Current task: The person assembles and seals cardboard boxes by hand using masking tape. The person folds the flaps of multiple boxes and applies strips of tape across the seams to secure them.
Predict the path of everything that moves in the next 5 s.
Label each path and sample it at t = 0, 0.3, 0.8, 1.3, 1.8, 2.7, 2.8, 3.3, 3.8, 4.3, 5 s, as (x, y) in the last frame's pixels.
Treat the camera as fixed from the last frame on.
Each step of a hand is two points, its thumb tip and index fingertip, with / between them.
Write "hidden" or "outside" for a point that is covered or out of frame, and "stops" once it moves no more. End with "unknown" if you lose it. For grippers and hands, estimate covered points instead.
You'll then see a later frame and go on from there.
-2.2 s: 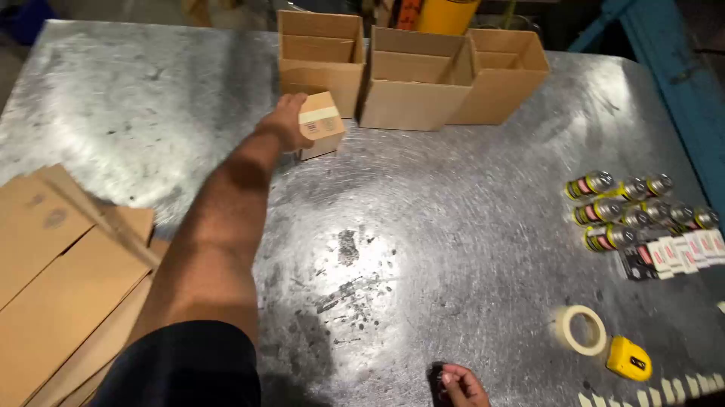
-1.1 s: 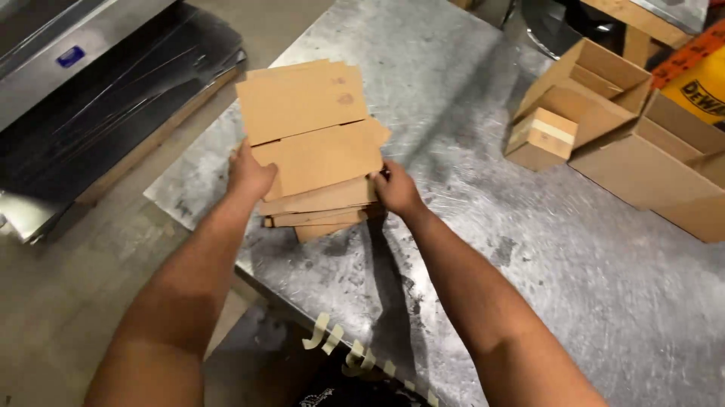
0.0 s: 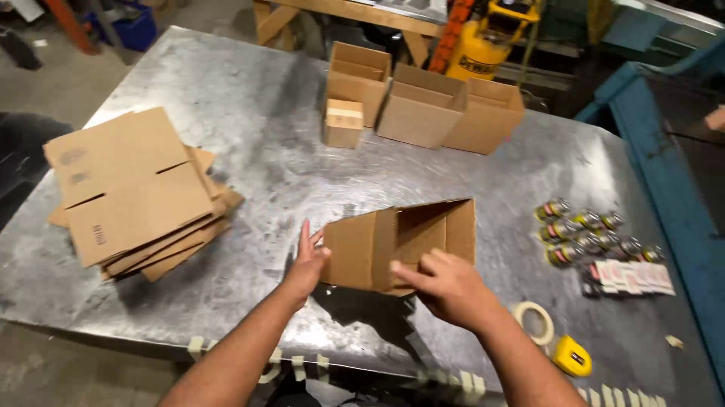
medium cardboard box with printed stamp: (397, 246) (469, 287) (483, 296) (472, 285) (468, 285) (449, 273) (450, 274) (449, 275) (453, 274) (451, 276) (451, 281)
left hand: (329, 251)/(304, 223) (418, 360)/(445, 273) (433, 339)/(435, 281) (416, 322)/(435, 269) (425, 325)/(441, 251) (427, 274)/(425, 245) (429, 274)/(413, 239) (404, 256)/(419, 256) (450, 305)/(459, 251) (449, 306)/(459, 257) (454, 308)/(465, 257)
right hand: (420, 284)/(394, 268) (446, 322)/(417, 313) (469, 344)/(462, 322) (498, 309)/(514, 315) (481, 311)/(499, 313) (465, 293)/(457, 273) (465, 286)/(461, 273) (458, 276)/(492, 242) (450, 308)/(470, 249) (453, 308)/(469, 250) outside

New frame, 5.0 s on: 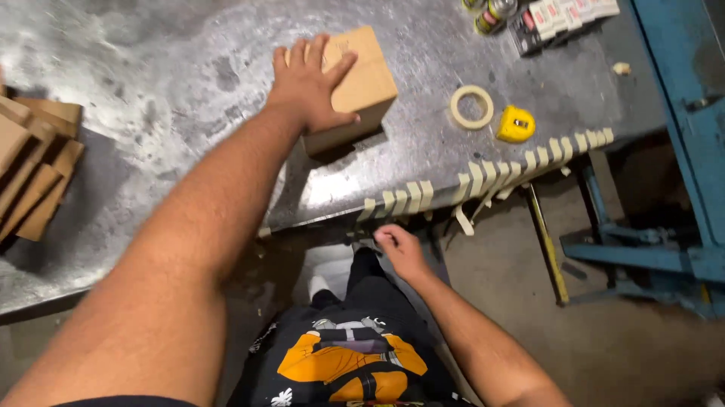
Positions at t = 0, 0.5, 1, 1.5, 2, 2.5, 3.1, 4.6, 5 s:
medium cardboard box with printed stamp: (346, 90) (345, 108) (345, 122) (345, 103) (342, 101) (343, 99) (341, 95) stops
long masking tape strip: (367, 210) (367, 210) (369, 221) (369, 218) (365, 213) (368, 212) (378, 210) (340, 64) (335, 63)
right hand: (379, 237)/(375, 234) (361, 227)/(363, 226) (368, 228)/(372, 237) (373, 219)/(371, 230) (367, 215)/(366, 219) (375, 217)/(374, 225) (390, 212)/(390, 222) (323, 67)/(335, 76) (317, 73)/(328, 78)

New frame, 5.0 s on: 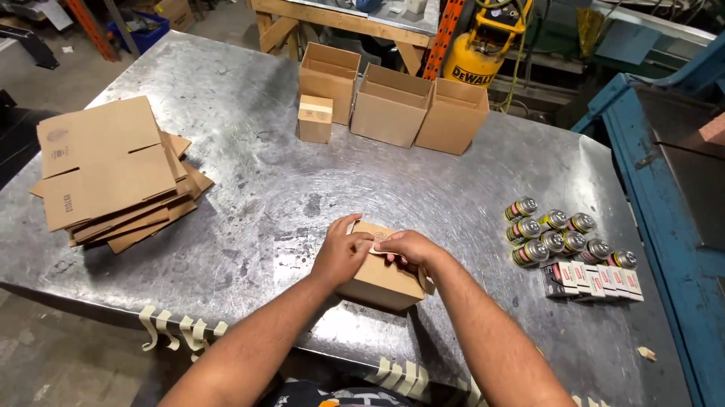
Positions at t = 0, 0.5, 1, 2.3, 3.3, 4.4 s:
long masking tape strip: (391, 251) (370, 243) (369, 247) (369, 248) (403, 252) (406, 261)
left hand: (371, 246)/(372, 241) (348, 232)/(348, 233) (345, 237)/(345, 239) (347, 243)/(346, 240) (387, 273)/(379, 227) (386, 273)/(378, 227)
right hand: (376, 247)/(382, 253) (374, 245)/(380, 254) (375, 245)/(384, 253) (375, 248)/(382, 255) (429, 250)/(435, 255) (439, 269)/(438, 271)

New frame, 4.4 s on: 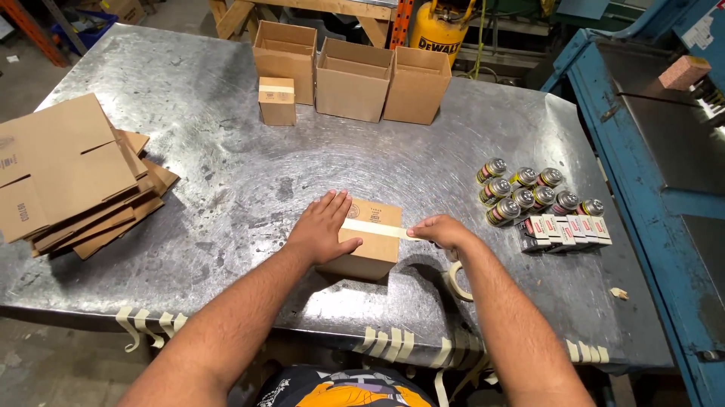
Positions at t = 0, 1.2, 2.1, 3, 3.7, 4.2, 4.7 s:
long masking tape strip: (379, 230) (371, 234) (372, 237) (365, 185) (311, 190) (281, 188) (480, 284)
left hand: (360, 243)/(348, 200) (354, 246)/(345, 201) (354, 246)/(343, 202) (350, 235)/(341, 207) (343, 239)/(339, 206) (339, 238)/(339, 212) (334, 236)/(331, 208)
right hand: (412, 233)/(412, 236) (401, 248)/(400, 249) (416, 252)/(417, 246) (384, 162)/(395, 140) (279, 173)/(267, 146) (293, 128)/(273, 98) (541, 299)/(576, 269)

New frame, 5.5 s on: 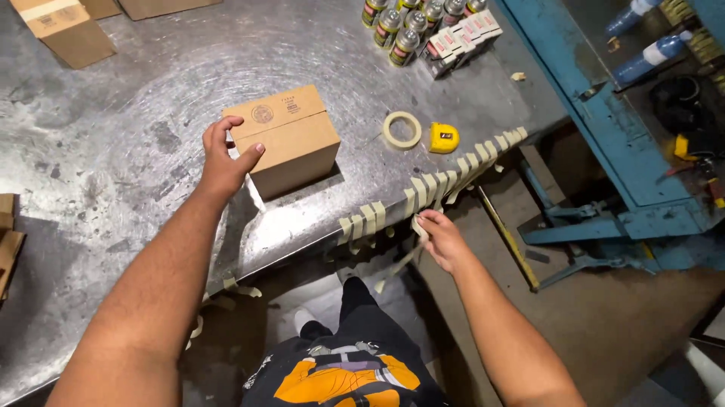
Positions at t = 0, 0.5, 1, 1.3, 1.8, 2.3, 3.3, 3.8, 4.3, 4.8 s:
long masking tape strip: (408, 254) (399, 217) (396, 215) (402, 222) (424, 249) (408, 205) (408, 205) (408, 205) hidden hidden
masking tape strip: (357, 227) (357, 227) (357, 227) (357, 227) (357, 227) (357, 227) (356, 262) (374, 243) (326, 187) (147, 119)
right hand: (418, 220)/(419, 215) (394, 199)/(410, 202) (390, 197)/(405, 207) (405, 231)/(405, 244) (459, 284)/(458, 296) (430, 293)/(427, 294) (358, 263)/(359, 260) (396, 257)/(395, 249) (361, 187)/(354, 179) (211, 119)/(206, 111)

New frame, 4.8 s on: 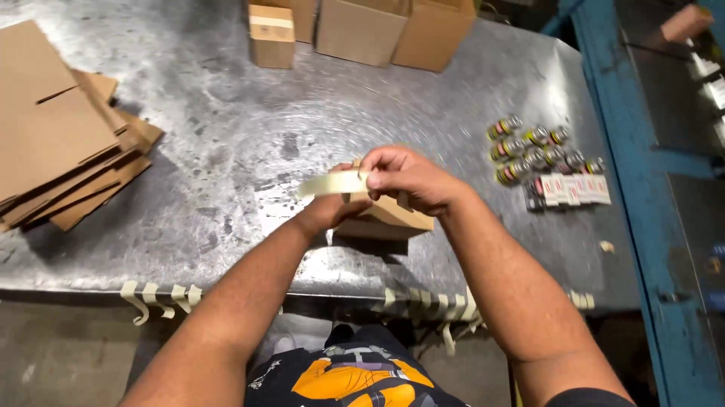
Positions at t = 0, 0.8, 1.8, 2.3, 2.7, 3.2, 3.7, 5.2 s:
medium cardboard box with printed stamp: (383, 217) (386, 206) (387, 203) stops
masking tape strip: (343, 183) (344, 192) (382, 191) (401, 189) (401, 191) (395, 176) (311, 134) (374, 182)
left hand: (374, 210)/(357, 179) (374, 210)/(367, 178) (365, 187)/(367, 178) (360, 183)/(365, 177) (360, 183)/(364, 176) (373, 195)/(365, 174) (369, 190)/(365, 174) (383, 195)/(370, 185)
right hand: (365, 185)/(362, 175) (366, 191)/(376, 196) (413, 193)/(411, 190) (439, 190)/(438, 186) (445, 192)/(444, 187) (431, 153)/(428, 150) (329, 120)/(331, 115) (419, 182)/(422, 181)

